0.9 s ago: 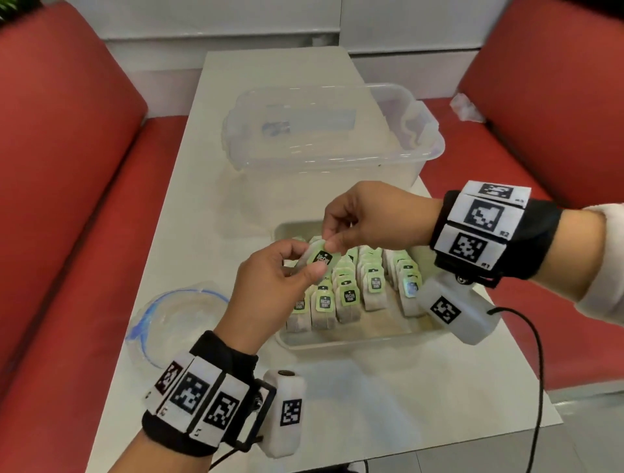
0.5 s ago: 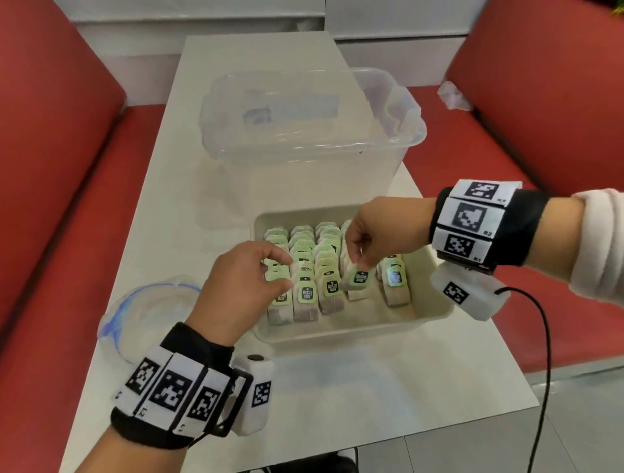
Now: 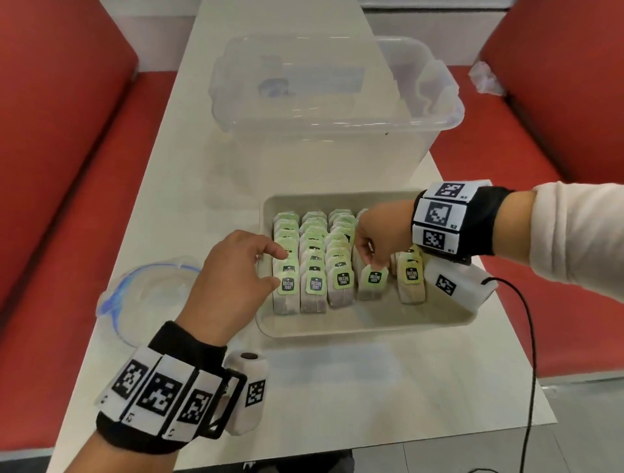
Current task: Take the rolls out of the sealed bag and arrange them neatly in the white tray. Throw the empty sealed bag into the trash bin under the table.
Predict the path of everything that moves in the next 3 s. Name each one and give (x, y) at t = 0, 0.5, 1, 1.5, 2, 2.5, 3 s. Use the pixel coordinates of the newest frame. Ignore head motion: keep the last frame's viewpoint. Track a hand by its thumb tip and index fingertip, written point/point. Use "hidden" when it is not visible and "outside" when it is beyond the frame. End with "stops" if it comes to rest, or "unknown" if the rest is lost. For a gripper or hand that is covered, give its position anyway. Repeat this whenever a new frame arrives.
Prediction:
clear plastic bag with blue zip seal: (151, 302) (151, 302) (151, 302) (111, 282) (111, 278) (117, 322) (131, 368)
left hand: (278, 277)/(288, 255) (281, 271)/(287, 253) (147, 280)/(167, 291) (135, 293)/(166, 300) (81, 267)/(163, 263) (130, 293)/(141, 255) (139, 317)/(169, 302)
right hand: (372, 268)/(370, 266) (369, 266)/(367, 261) (341, 234)/(347, 231) (203, 289)/(212, 274) (206, 232)/(191, 244) (222, 243)/(204, 277) (222, 310)/(173, 319)

